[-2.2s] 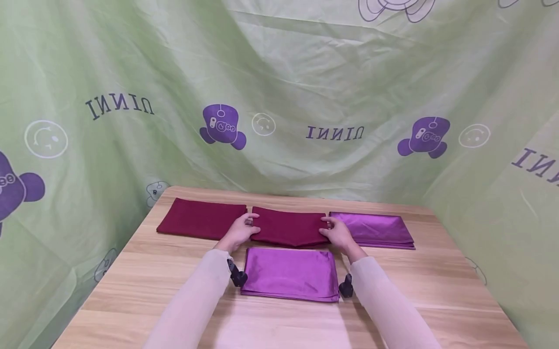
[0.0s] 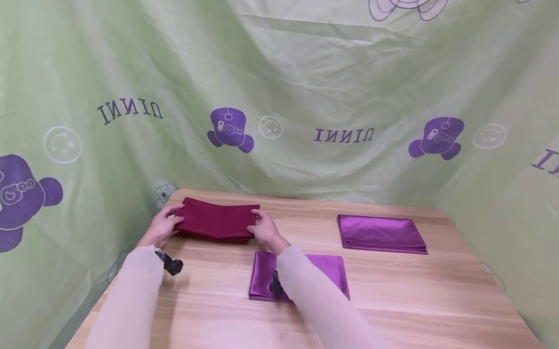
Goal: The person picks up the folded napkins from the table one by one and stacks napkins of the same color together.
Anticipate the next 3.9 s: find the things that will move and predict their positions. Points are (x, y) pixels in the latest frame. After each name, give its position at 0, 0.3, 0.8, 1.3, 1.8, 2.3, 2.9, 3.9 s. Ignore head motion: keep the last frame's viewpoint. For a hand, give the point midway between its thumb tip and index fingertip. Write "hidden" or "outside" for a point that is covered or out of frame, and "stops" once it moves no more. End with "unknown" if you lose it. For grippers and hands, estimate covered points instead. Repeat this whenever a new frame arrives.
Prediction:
left hand: (182, 211) (177, 209) (176, 212) (173, 218) (174, 213) (219, 216) (251, 244) (261, 267)
right hand: (249, 220) (244, 222) (244, 225) (243, 226) (254, 221) (294, 225) (335, 252) (336, 276)

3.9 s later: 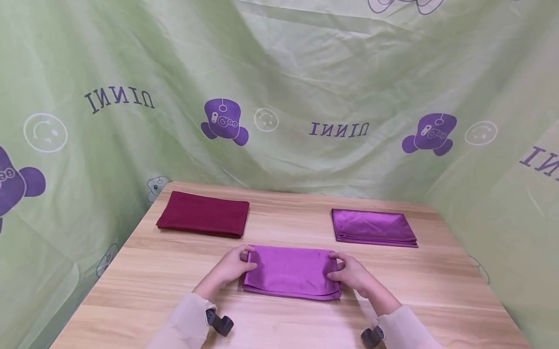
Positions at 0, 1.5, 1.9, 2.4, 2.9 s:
folded purple satin napkin: (292, 270) (336, 240) (349, 234) (365, 231) (374, 229)
left hand: (255, 261) (300, 230) (316, 225) (332, 223) (343, 222)
right hand: (329, 269) (370, 237) (384, 232) (395, 226) (404, 223)

